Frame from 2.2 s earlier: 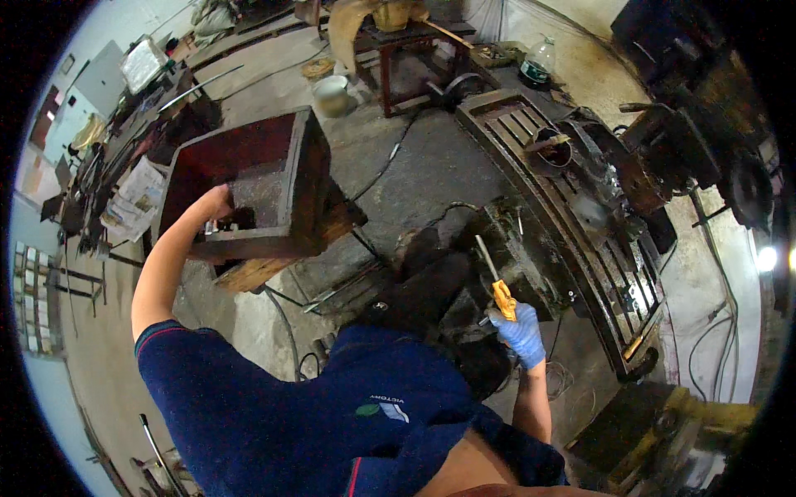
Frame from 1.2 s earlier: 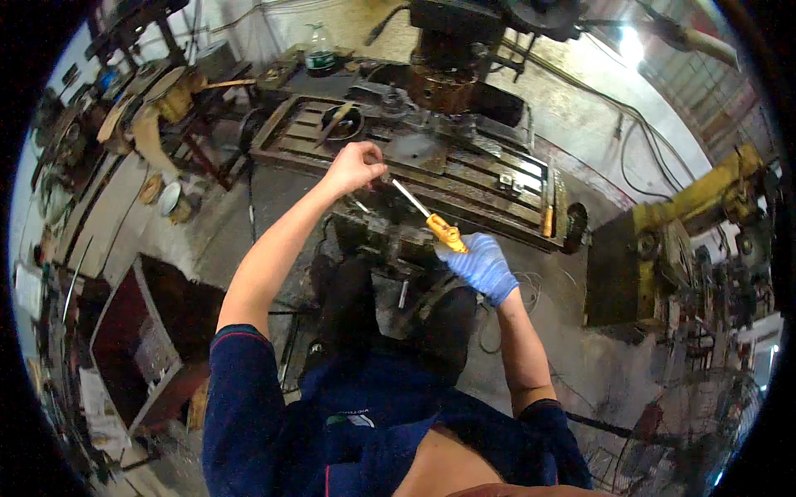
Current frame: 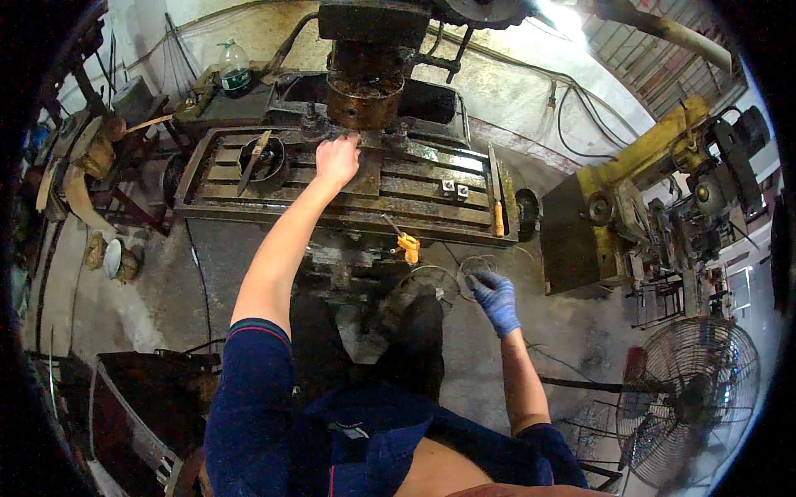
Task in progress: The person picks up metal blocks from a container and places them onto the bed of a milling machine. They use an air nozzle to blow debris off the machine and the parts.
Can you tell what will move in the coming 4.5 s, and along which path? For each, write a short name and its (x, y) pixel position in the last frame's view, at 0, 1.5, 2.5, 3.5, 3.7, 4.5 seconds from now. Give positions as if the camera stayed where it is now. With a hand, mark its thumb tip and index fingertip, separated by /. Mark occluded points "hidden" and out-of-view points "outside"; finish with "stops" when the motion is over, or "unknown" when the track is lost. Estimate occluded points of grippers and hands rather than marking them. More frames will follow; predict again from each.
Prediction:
long machine feed lever: (634, 16) (602, 103) (588, 114) (567, 120) (560, 121) (570, 120)
left hand: (356, 152)/(350, 142) (351, 148)/(339, 141) (352, 146)/(338, 142) (133, 266)/(135, 242) (87, 336)/(82, 316) (160, 455)/(160, 456)
right hand: (469, 280)/(472, 274) (665, 165)/(647, 145) (636, 178)/(621, 159) (609, 195)/(589, 177) (595, 198)/(576, 184) (614, 184)/(598, 169)

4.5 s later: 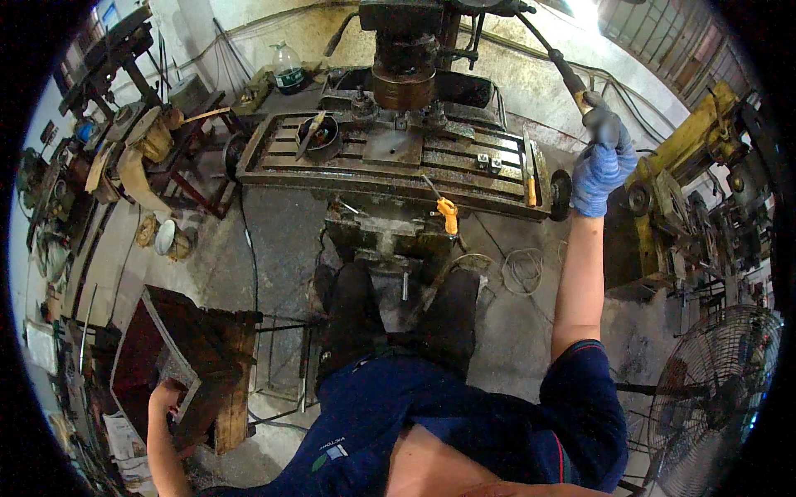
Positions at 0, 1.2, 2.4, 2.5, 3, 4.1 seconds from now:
yellow air blow gun: (446, 209) (446, 209) (468, 193) (415, 229) (405, 221) (452, 165)
long machine feed lever: (573, 83) (614, 10) outside stops
small square metal block: hidden hidden (325, 195) (331, 194) (338, 198) (389, 142)
left hand: (183, 397)/(182, 399) (175, 404)/(171, 402) (313, 195)/(325, 191) (321, 196)/(332, 192) (329, 197)/(338, 195) (386, 150)/(387, 139)
right hand: (607, 121)/(594, 113) (667, 62)/(667, 44) (455, 227)/(466, 201) (421, 252)/(428, 237) (414, 244)/(434, 245) (447, 186)/(451, 188)

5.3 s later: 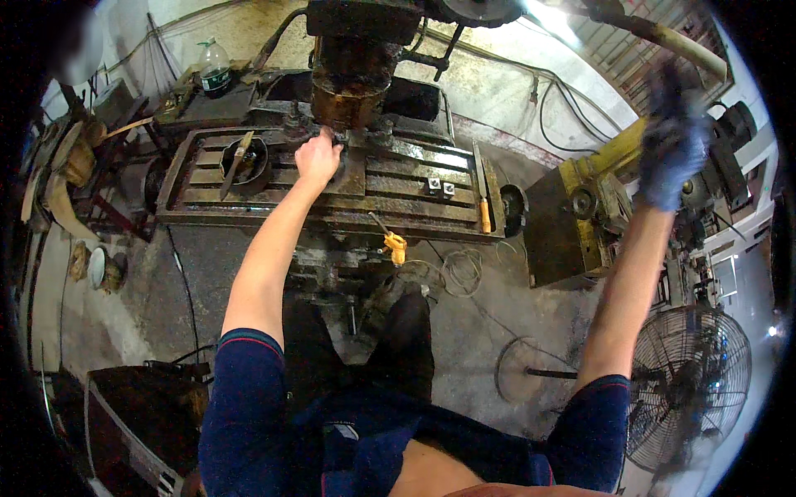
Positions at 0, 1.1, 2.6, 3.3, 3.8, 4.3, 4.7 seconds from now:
long machine feed lever: (624, 21) (589, 113) (567, 120) (561, 125) (572, 118) (624, 109) (631, 86)
wooden-handled oil brush: (236, 163) (236, 163) (341, 158) (344, 165) (341, 161) (346, 144) (309, 145)
left hand: (339, 148)/(326, 138) (239, 176)/(224, 153) (322, 169)/(327, 162) (319, 176)/(325, 167) (315, 168)/(319, 163) (325, 155)/(328, 150) (296, 157)/(297, 148)
right hand: (688, 102)/(673, 73) (655, 192)/(630, 169) (631, 210)/(595, 203) (617, 215)/(586, 202) (638, 197)/(608, 181) (665, 155)/(662, 151) (714, 126)/(718, 108)

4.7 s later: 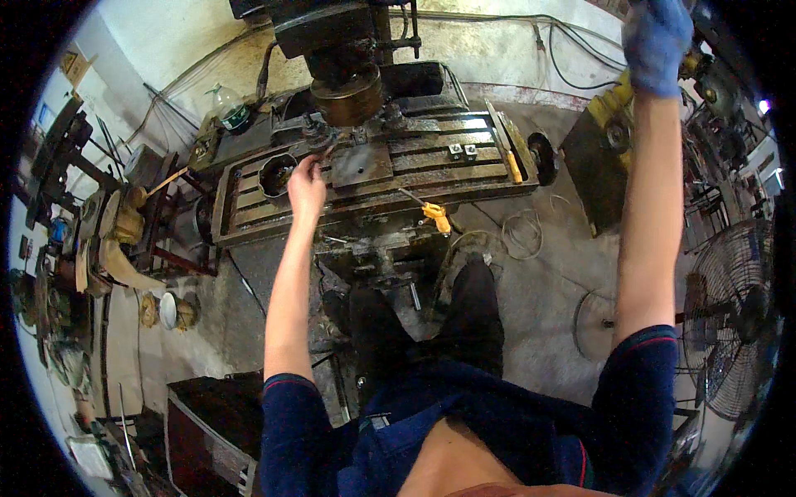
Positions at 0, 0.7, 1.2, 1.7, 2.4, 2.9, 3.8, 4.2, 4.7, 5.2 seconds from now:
yellow air blow gun: (434, 212) (437, 208) (408, 185) (396, 169) (387, 269) (366, 289) (386, 286) (376, 294) (395, 287) (428, 219)
wooden-handled oil brush: (323, 152) (272, 175) stops
small square metal block: hidden hidden hidden hidden hidden hidden hidden (177, 442) (299, 293) (326, 248)
left hand: (315, 165)/(314, 157) (273, 197)/(263, 188) (252, 191)/(245, 187) (251, 205)/(255, 200) (300, 246)/(307, 241) (237, 482)/(224, 475) (257, 454)/(249, 451) (187, 442)/(172, 430) (303, 294)/(296, 276) (325, 243)/(322, 240)
right hand: outside (430, 228)/(435, 226) (418, 210)/(444, 200) (408, 192)/(427, 182) (416, 296)/(425, 285) (392, 313)/(393, 299) (410, 313)/(402, 297) (402, 321)/(394, 303) (414, 309)/(424, 292) (440, 248)/(450, 240)

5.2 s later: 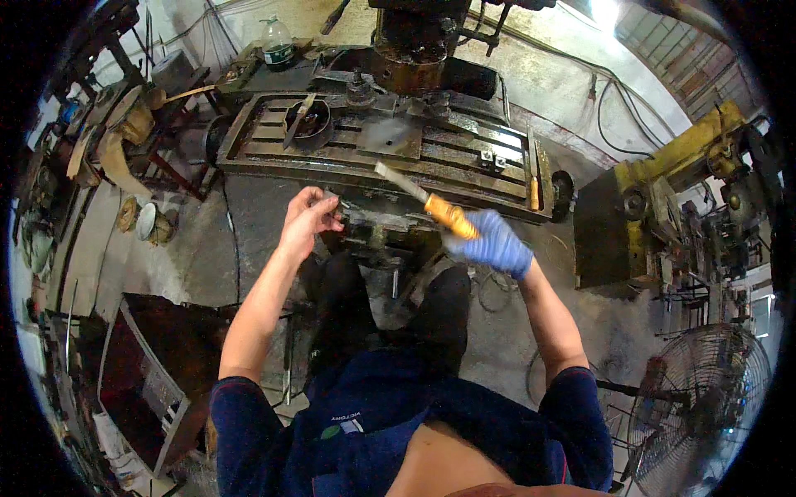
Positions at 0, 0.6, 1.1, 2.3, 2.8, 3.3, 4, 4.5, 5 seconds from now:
long machine feed lever: (669, 9) (669, 9) (669, 9) (609, 46) (605, 72) (608, 87) (596, 97) (605, 100) (624, 99)
small square metal block: (332, 204) (383, 119) (388, 124) (393, 112) (400, 111) stops
left hand: (332, 199)/(329, 195) (392, 123)/(376, 121) (386, 128)/(387, 121) (393, 118)/(380, 114) (400, 116)/(387, 116) (367, 127)/(363, 121) (109, 284)/(103, 271) (158, 378)/(154, 367) (186, 414)/(188, 408)
right hand: (446, 243)/(456, 239) (448, 224)/(457, 220) (483, 261)/(486, 256) (714, 138)/(688, 126) (680, 164)/(655, 156) (666, 167)/(638, 172) (638, 174)/(612, 175) (639, 179)/(621, 145) (659, 165)/(639, 157)

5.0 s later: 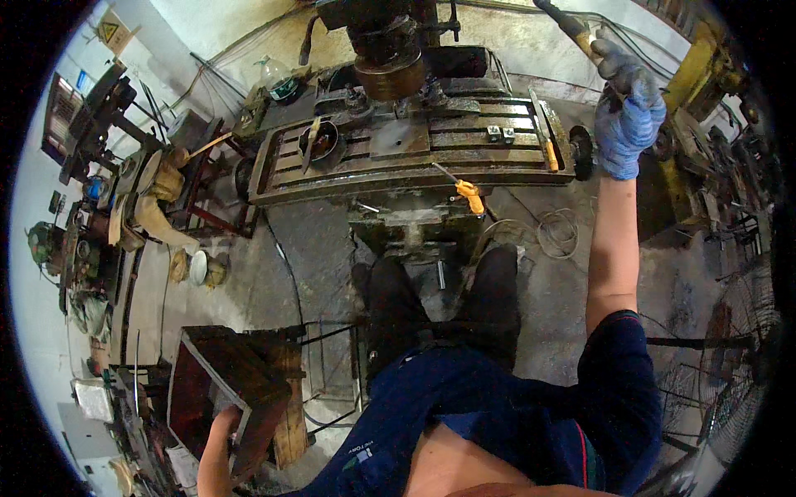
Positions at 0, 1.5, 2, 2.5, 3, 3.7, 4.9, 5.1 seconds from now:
yellow air blow gun: (468, 191) (465, 189) (432, 148) (444, 171) (444, 240) (467, 190) stops
long machine feed lever: (570, 25) outside outside outside outside outside outside (553, 5)
small square metal block: hidden (333, 206) (322, 253) (335, 252) (385, 219) (392, 132) (396, 113) (402, 111)
left hand: (257, 430)/(259, 424) (324, 203)/(325, 199) (310, 247)/(314, 250) (325, 242)/(328, 245) (377, 205)/(379, 211) (390, 139)/(389, 130) (401, 118)/(389, 117) (403, 117)/(390, 118)
right hand: (638, 79)/(617, 79) (457, 205)/(463, 202) (441, 168)/(463, 164) (453, 190)/(479, 187) (457, 262)/(480, 253) (471, 203)/(480, 197) (682, 15)/outside (651, 59)/(629, 53)

